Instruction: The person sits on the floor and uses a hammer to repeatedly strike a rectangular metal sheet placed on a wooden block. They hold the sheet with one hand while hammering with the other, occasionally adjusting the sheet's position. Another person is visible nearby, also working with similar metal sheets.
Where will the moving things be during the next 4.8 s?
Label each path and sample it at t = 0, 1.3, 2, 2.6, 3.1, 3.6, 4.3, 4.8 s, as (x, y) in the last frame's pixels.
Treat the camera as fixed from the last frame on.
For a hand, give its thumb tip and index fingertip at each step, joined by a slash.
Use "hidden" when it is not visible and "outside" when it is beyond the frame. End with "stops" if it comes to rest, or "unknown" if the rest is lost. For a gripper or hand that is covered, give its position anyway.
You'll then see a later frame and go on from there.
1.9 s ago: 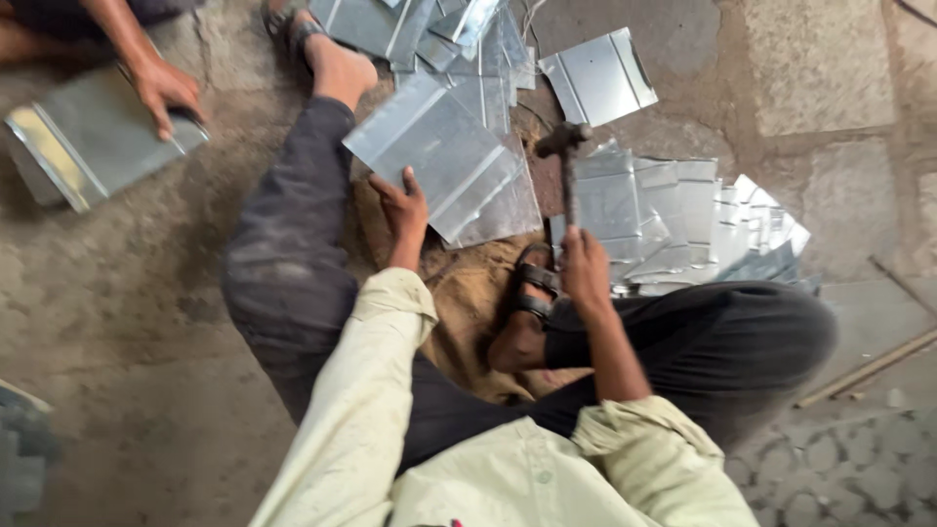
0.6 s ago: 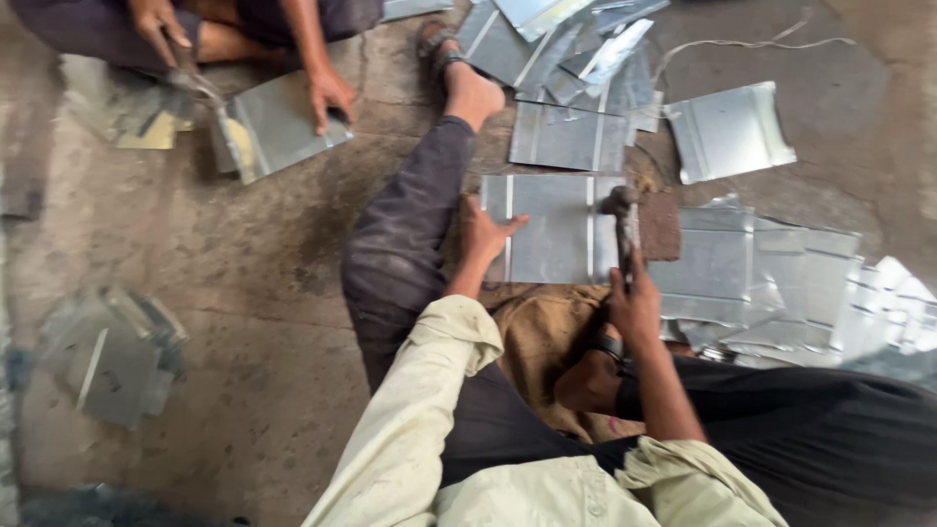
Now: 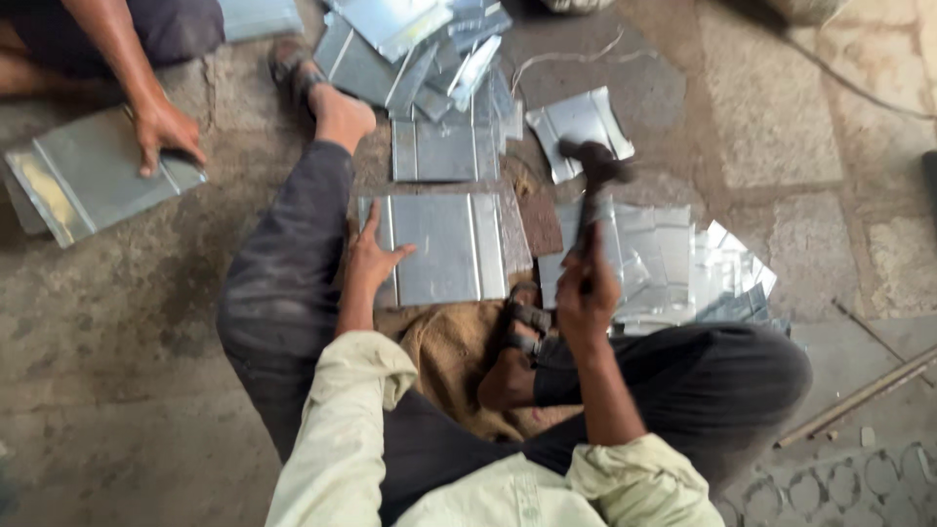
ball-peen hammer: (590, 202) (543, 225) (584, 191) (566, 211) (594, 210) (541, 224) (566, 222) (534, 259)
ribbed rectangular metal sheet: (432, 249) (428, 226) (424, 216) (421, 209) (446, 205) (434, 199) (429, 203) (428, 207)
left hand: (411, 247)/(368, 194) (411, 238)/(383, 199) (412, 237)/(357, 186) (412, 234)/(347, 196) (423, 238)/(363, 186) (417, 233)/(363, 179) (412, 236)/(359, 187) (402, 230)/(345, 195)
right hand: (572, 265)/(596, 229) (543, 250)/(551, 217) (567, 257)/(584, 223) (562, 280)/(568, 252) (588, 274)/(616, 240) (546, 259)/(555, 222) (563, 276)/(576, 242) (538, 294)/(547, 266)

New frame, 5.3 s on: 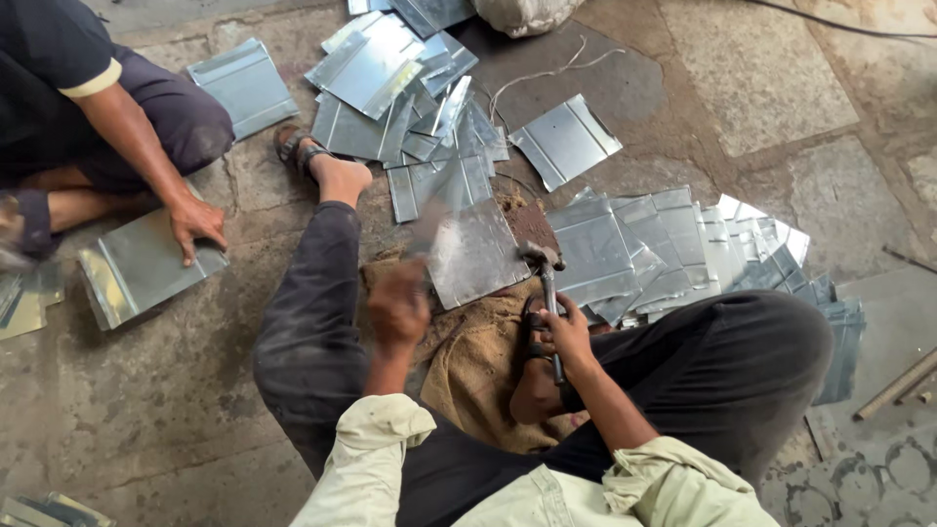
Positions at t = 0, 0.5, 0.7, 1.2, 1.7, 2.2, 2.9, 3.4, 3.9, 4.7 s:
ball-peen hammer: (549, 296) (555, 297) (556, 299) (535, 276) (533, 281) (520, 274) (524, 258) (537, 232) (518, 247) (528, 226)
ribbed rectangular metal sheet: (429, 227) (453, 264) (455, 266) (420, 253) (427, 247) (426, 248) (429, 249) (430, 255) (432, 256) (436, 266)
left hand: (412, 282)/(418, 268) (436, 317)/(421, 307) (441, 322)/(427, 339) (394, 295)/(370, 294) (413, 287)/(353, 261) (410, 281)/(352, 251) (411, 281)/(354, 250) (409, 292)/(355, 259) (410, 290)/(357, 255) (414, 301)/(362, 267)
right hand: (545, 311)/(554, 292) (551, 315)/(560, 294) (551, 307)/(552, 298) (531, 312)/(545, 280) (537, 315)/(549, 279) (535, 303)/(533, 270) (539, 288)/(538, 253) (536, 278)/(538, 248) (529, 276)/(531, 246) (527, 255)/(532, 229)

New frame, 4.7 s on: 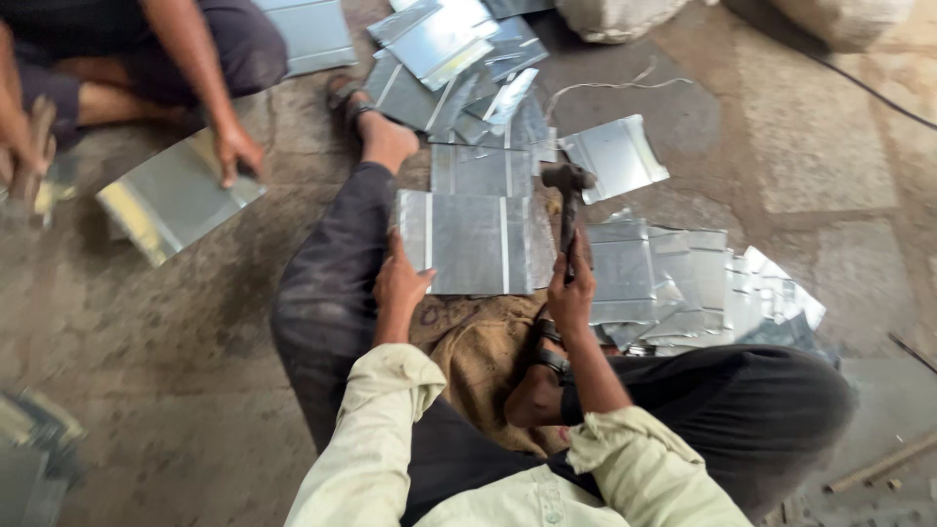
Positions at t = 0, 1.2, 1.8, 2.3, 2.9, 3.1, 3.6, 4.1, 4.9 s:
ball-peen hammer: (568, 222) (558, 305) (593, 299) (590, 316) (567, 296) (562, 283) (569, 266) (542, 288) (533, 291)
ribbed rectangular metal sheet: (463, 243) (497, 239) (495, 252) (490, 257) (461, 218) (461, 212) (462, 212) (465, 205) (474, 208)
left hand: (433, 272)/(389, 228) (438, 223)/(423, 194) (450, 263)/(424, 240) (450, 244)/(435, 242) (442, 227)/(410, 222) (444, 222)/(410, 218) (445, 216)/(409, 212) (447, 215)/(409, 210) (457, 211)/(416, 207)
right hand: (560, 252)/(571, 226) (553, 337)/(560, 316) (577, 313)/(588, 303) (570, 323)/(580, 318) (556, 321)/(576, 302) (567, 319)/(567, 306) (572, 310)/(569, 289) (544, 327)/(544, 314) (525, 316)/(540, 294)

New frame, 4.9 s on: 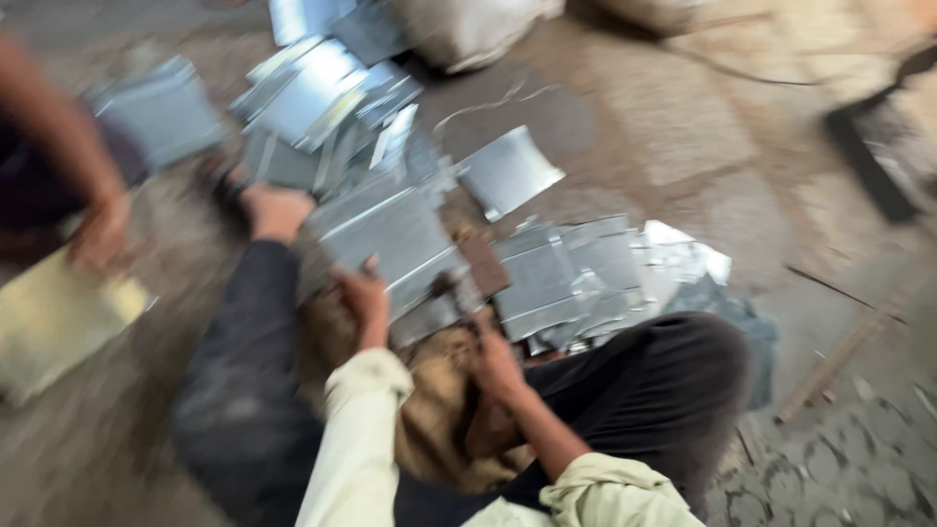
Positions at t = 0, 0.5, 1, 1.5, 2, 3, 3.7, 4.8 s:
ball-peen hammer: (466, 312) (493, 302) (474, 311) (480, 309) (476, 311) (488, 310) (465, 318) (495, 274)
ribbed rectangular metal sheet: (388, 246) (383, 242) (387, 243) (399, 229) stops
left hand: (372, 253)/(329, 261) (364, 256)/(328, 260) (376, 253)/(332, 257) (386, 242)/(341, 244) (372, 250)/(334, 254) (371, 241)/(340, 245) stops
right hand: (465, 338)/(473, 313) (486, 334)/(499, 301) (477, 354)/(478, 318) (476, 335)/(486, 290) (468, 332)/(485, 299) (476, 324)/(494, 300) (462, 338)/(472, 313) (491, 301)/(487, 291)

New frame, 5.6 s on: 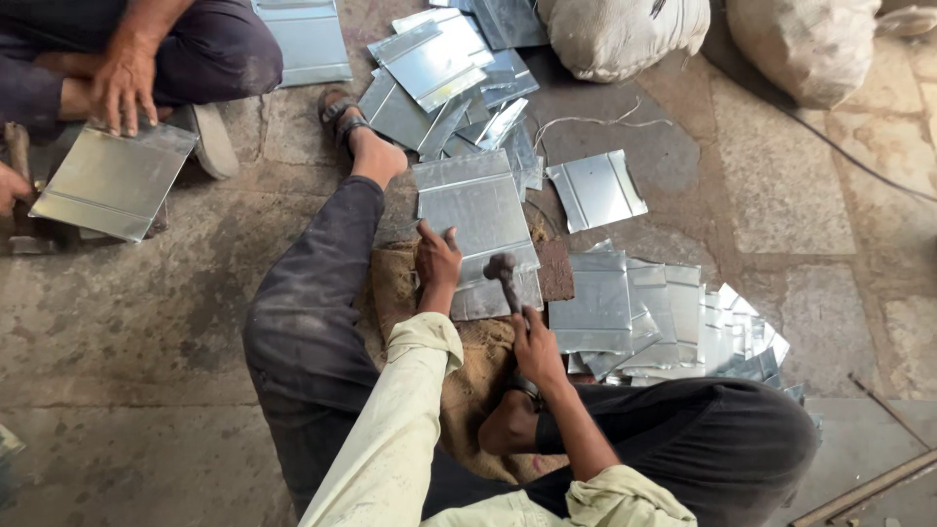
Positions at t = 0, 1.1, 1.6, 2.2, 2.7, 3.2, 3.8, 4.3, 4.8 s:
ball-peen hammer: (512, 299) (528, 301) (520, 312) (490, 303) (516, 306) (521, 324) (525, 311) (534, 323) (534, 323)
ribbed rectangular metal sheet: (476, 217) (479, 227) (482, 233) (483, 222) (483, 218) (421, 245) (391, 87) (453, 120) (453, 120)
ribbed rectangular metal sheet: (590, 302) (590, 302) (590, 302) (590, 302) (590, 302) (590, 302) (590, 302) (590, 302) (612, 318)
left hand: (452, 229)/(424, 221) (443, 231)/(428, 220) (448, 218)/(424, 214) (448, 205)/(422, 197) (448, 209)/(422, 200) (390, 251)/(372, 247) (361, 108)/(369, 109) (463, 305)/(468, 306) (451, 319)/(455, 321)
right hand: (521, 316)/(527, 303) (526, 325)/(528, 318) (522, 331)/(530, 323) (500, 322)/(503, 327) (516, 326)/(524, 322) (514, 336)/(527, 340) (529, 334)/(540, 326) (599, 338)/(624, 363) (610, 353)/(634, 364)

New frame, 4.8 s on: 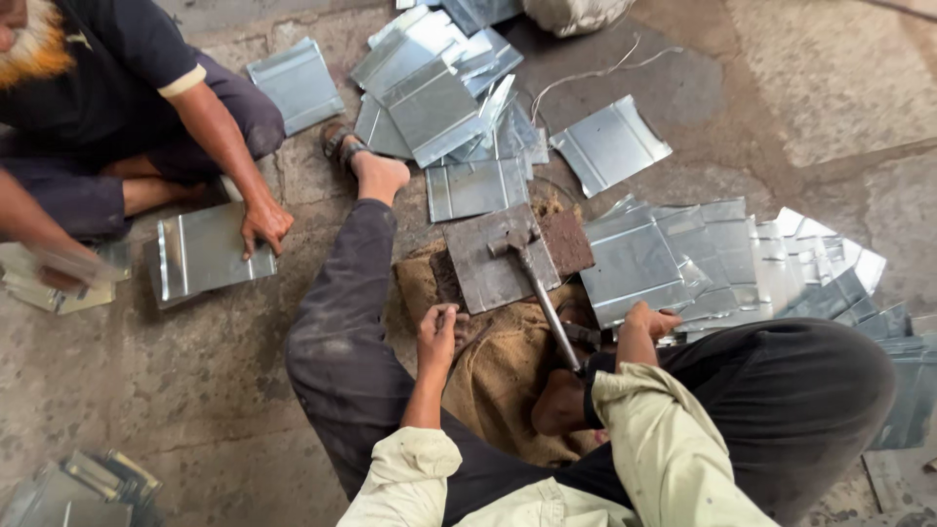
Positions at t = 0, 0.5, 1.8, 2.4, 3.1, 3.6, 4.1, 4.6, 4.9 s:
ball-peen hammer: (540, 293) (540, 293) (556, 290) (533, 283) (545, 276) (805, 325) (719, 195) (559, 258) (804, 341)
ribbed rectangular metal sheet: (631, 266) (544, 212) (437, 229) (445, 216) (461, 212) (458, 208) (459, 210) (464, 209) (466, 214)
left hand: (451, 307)/(459, 308) (436, 304)/(455, 306) (417, 244)/(392, 250) (433, 234)/(409, 237) (439, 214)/(413, 214) (437, 212)/(406, 215) (437, 216)/(407, 217) (438, 213)/(414, 213) (439, 218)/(419, 218)
right hand: (638, 303)/(669, 308) (551, 250)/(551, 245) (559, 327)/(564, 324) (538, 342)/(540, 333) (556, 314)/(561, 339) (718, 294)/(675, 283) (689, 266)/(650, 278) (588, 304)/(584, 329) (665, 311)/(644, 298)

